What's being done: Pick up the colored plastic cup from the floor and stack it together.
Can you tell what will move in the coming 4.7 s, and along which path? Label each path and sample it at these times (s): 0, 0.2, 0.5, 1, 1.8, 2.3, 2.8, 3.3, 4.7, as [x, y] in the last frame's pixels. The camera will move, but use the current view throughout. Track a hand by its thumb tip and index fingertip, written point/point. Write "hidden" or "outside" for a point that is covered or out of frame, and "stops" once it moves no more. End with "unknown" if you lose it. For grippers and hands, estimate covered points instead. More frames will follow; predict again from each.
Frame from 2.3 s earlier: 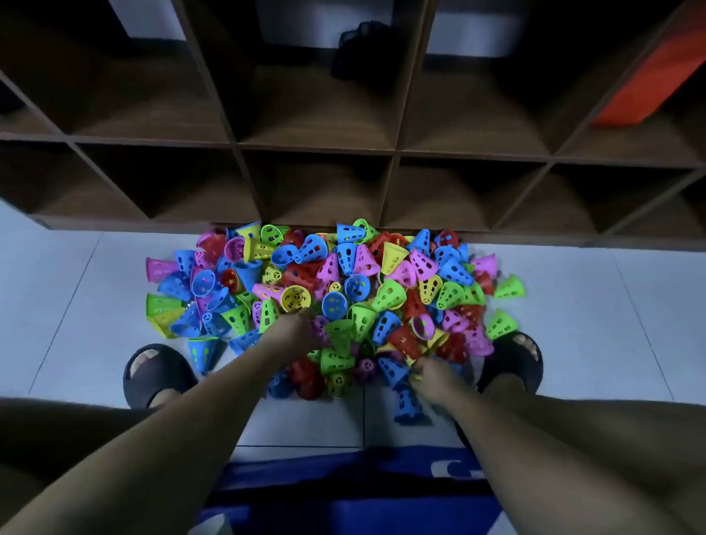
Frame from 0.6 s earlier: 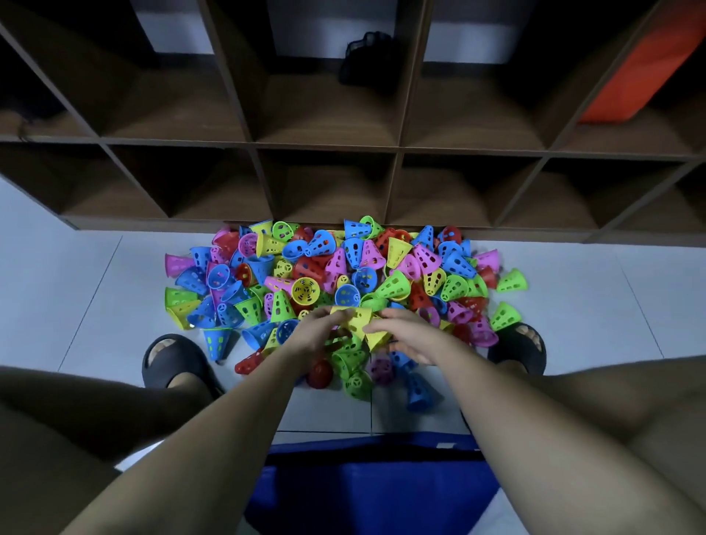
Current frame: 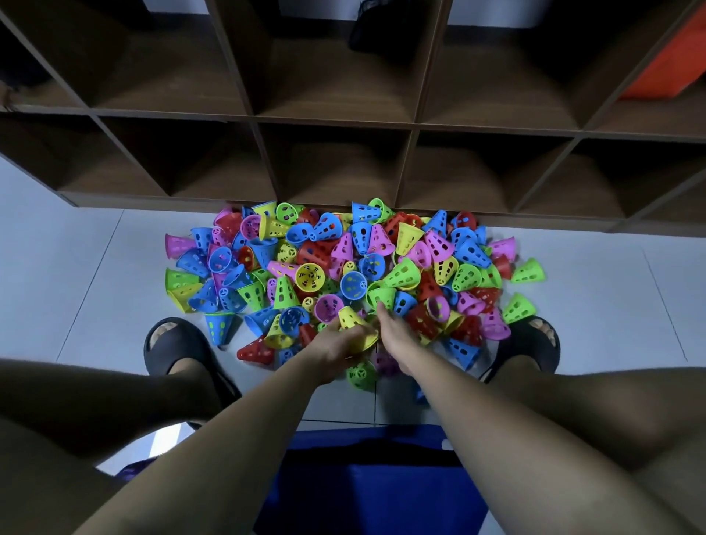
yellow plastic cup: [356, 327] [345, 327] [337, 337] [356, 365] [379, 386] hidden hidden hidden hidden
pink plastic cup: [386, 363] [384, 363] [382, 362] [384, 345] [388, 363] [378, 397] [378, 397] [378, 397] hidden
green plastic cup: hidden hidden hidden hidden [368, 347] [368, 347] [368, 350] [377, 366] hidden
blue plastic cup: [420, 394] [420, 394] [420, 394] [420, 394] [420, 394] [420, 394] [420, 394] [414, 404] [378, 398]
left hand: [377, 336]/[369, 328] [363, 337]/[345, 323] [353, 352]/[336, 336] [364, 386]/[354, 353] [393, 396]/[386, 360] [360, 387]/[357, 363] [371, 368]/[364, 341] [361, 355]/[365, 354] [322, 337]/[320, 326]
right hand: [377, 303]/[375, 317] [379, 356]/[377, 346] [389, 360]/[386, 344] [388, 333]/[397, 334] [388, 356]/[396, 350] [383, 379]/[392, 376] [411, 374]/[442, 364] [404, 386]/[415, 390] [409, 359]/[415, 360]

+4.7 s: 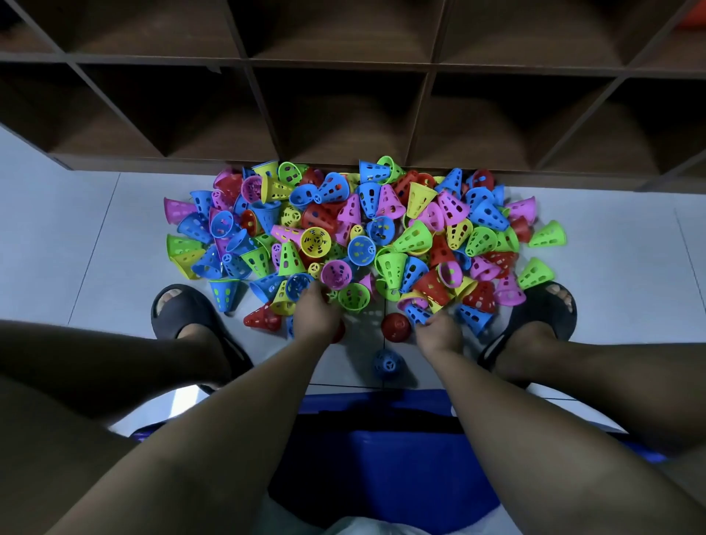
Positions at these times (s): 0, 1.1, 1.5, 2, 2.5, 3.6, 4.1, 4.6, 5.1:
blue plastic cup: [418, 313] [400, 332] [394, 360] [388, 364] [371, 341] hidden hidden hidden hidden
red plastic cup: hidden [327, 325] [336, 339] [335, 323] [360, 305] [370, 335] hidden hidden hidden
red plastic cup: [335, 330] [335, 330] [335, 330] [335, 330] [335, 330] [336, 355] [363, 337] [369, 336] hidden
red plastic cup: [396, 328] [396, 328] [396, 328] [396, 328] [395, 321] [398, 331] [394, 327] [392, 317] [366, 336]
left hand: [329, 304]/[327, 292] [321, 299]/[311, 294] [337, 323]/[327, 315] [347, 329]/[325, 315] [376, 320]/[361, 302] [339, 345]/[331, 344] [363, 324]/[355, 316] [374, 339]/[367, 326] [305, 326]/[299, 306]
right hand: [419, 325]/[426, 327] [424, 329]/[416, 332] [410, 343]/[401, 345] [415, 365]/[410, 363] [395, 336]/[393, 326] [407, 319]/[406, 309] [411, 328]/[399, 308] [402, 313]/[402, 306] [365, 345]/[368, 327]

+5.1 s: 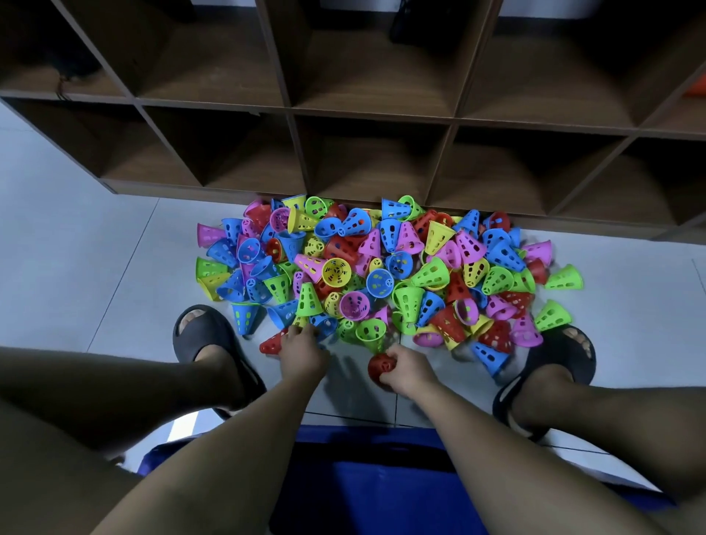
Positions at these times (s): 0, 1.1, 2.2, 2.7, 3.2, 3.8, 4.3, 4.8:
red plastic cup: [382, 368] [370, 359] hidden hidden hidden hidden hidden hidden
green plastic cup: [371, 332] [376, 324] [379, 362] hidden hidden hidden hidden hidden
blue plastic cup: hidden [341, 358] [360, 334] [374, 357] stops
pink plastic cup: [355, 306] [355, 306] [355, 306] [355, 306] [355, 306] [351, 300] [368, 313] [366, 332]
green plastic cup: [408, 303] [408, 303] [408, 303] [408, 303] [405, 295] [403, 299] [404, 305] [404, 321]
left hand: [322, 354]/[317, 334] [338, 375]/[334, 342] [354, 322]/[350, 322] [372, 352]/[362, 343] [368, 325]/[361, 315] [365, 327]/[363, 316] [346, 305]/[357, 295] [337, 330]/[350, 322]
right hand: [380, 377]/[384, 360] [395, 346]/[382, 336] [398, 355]/[390, 360] [397, 344]/[389, 348] [413, 307]/[409, 296] [418, 304]/[404, 294] [425, 295]/[420, 296] [424, 331]/[413, 321]

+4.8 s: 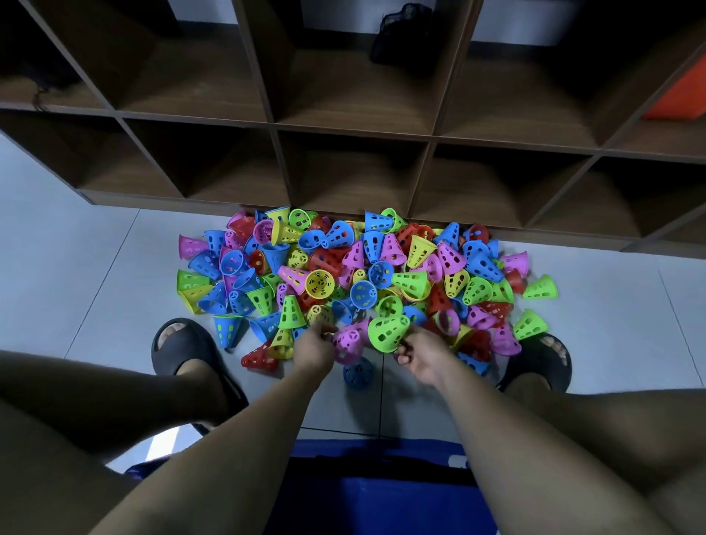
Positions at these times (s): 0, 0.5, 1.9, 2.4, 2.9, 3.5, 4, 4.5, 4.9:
green plastic cup: [387, 332] [363, 366] [359, 370] [359, 370] hidden hidden hidden hidden hidden
green plastic cup: [291, 313] [291, 313] [294, 304] [326, 314] [362, 362] hidden hidden hidden hidden
red plastic cup: [431, 335] [431, 335] [424, 356] [414, 362] [387, 341] [364, 369] [360, 375] stops
blue plastic cup: [306, 339] [306, 339] [306, 339] [306, 339] [306, 339] [306, 339] [297, 328] [292, 324] [301, 324]
left hand: [321, 342]/[334, 333] [331, 364]/[343, 357] [290, 316]/[293, 313] [303, 319]/[310, 317] [339, 357]/[349, 351] [334, 370]/[346, 360] [309, 342]/[300, 325] [296, 335]/[288, 323] [298, 326]/[299, 325]
right hand: [407, 342]/[396, 332] [390, 365]/[377, 358] [435, 339]/[426, 340] [433, 348]/[424, 354] [407, 340]/[400, 336] [383, 363]/[378, 360] [394, 365]/[391, 356] [404, 373]/[399, 364] [398, 359]/[390, 360]

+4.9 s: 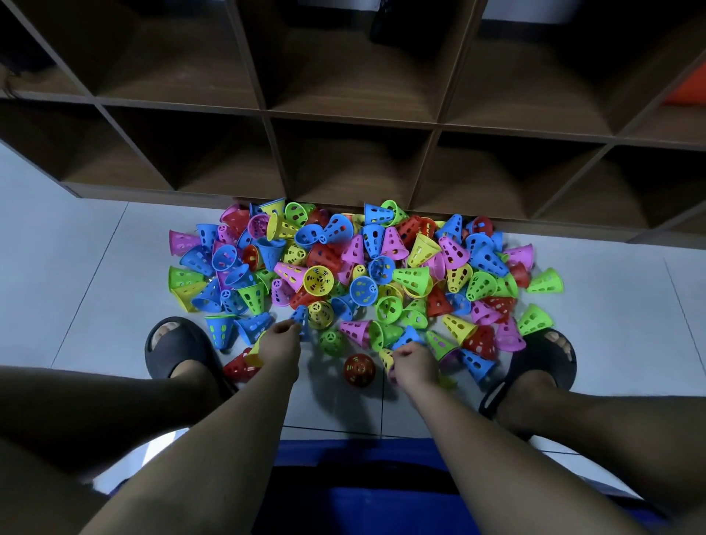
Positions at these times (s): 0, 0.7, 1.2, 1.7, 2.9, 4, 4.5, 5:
blue plastic cup: [299, 323] [349, 350] [343, 363] [363, 368] hidden hidden hidden hidden
yellow plastic cup: [389, 361] [390, 327] [364, 351] [379, 352] [364, 380] [364, 380] hidden hidden
yellow plastic cup: [256, 353] [256, 353] [256, 353] [256, 353] [283, 338] [364, 369] hidden hidden
yellow plastic cup: [429, 395] [429, 395] hidden hidden [425, 384] [395, 335] [369, 375] [364, 379]
left hand: [297, 326]/[297, 324] [327, 356]/[330, 344] [326, 365]/[340, 350] [350, 359]/[360, 353] [294, 348]/[281, 334] [337, 350]/[348, 350] [339, 373]/[342, 372] [281, 355]/[285, 350]
right hand: [400, 358]/[392, 359] [408, 340]/[402, 334] [388, 362]/[376, 357] [400, 353]/[388, 351] [434, 388]/[444, 385] [406, 356]/[397, 344] [393, 369]/[383, 366] [419, 353]/[411, 342]

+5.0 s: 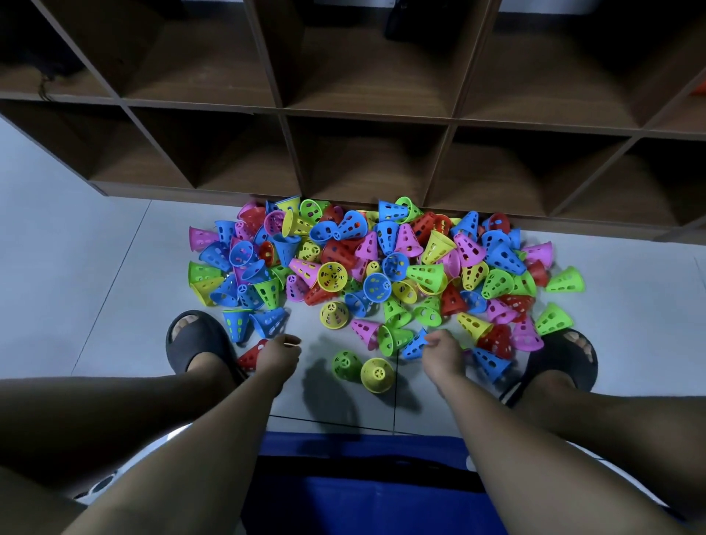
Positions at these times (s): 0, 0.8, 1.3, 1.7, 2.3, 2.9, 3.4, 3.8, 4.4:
blue plastic cup: [415, 347] [410, 347] [399, 346] [388, 339] [380, 375] hidden hidden hidden hidden
red plastic cup: [252, 356] [249, 341] [232, 330] [264, 328] [360, 327] [373, 373] stops
green plastic cup: [346, 365] [346, 365] [346, 365] [346, 365] [346, 365] [352, 358] [356, 354] [352, 345] [345, 344]
green plastic cup: [452, 347] [452, 347] [452, 347] [452, 347] [452, 347] [452, 347] [455, 341] [446, 347] [393, 341]
left hand: [295, 350]/[299, 344] [255, 364]/[259, 362] [244, 360]/[235, 341] [258, 321]/[254, 329] [339, 321]/[348, 326] [355, 365]/[357, 373] [350, 364]/[346, 359] [347, 357]/[339, 348] [340, 346]/[336, 336]
right hand: [432, 350]/[424, 339] [433, 345]/[425, 341] [419, 343]/[414, 337] [407, 340]/[402, 333] [401, 375]/[392, 370] [437, 362]/[426, 355] [454, 356]/[454, 350] [449, 348]/[448, 346] [409, 350]/[409, 349]

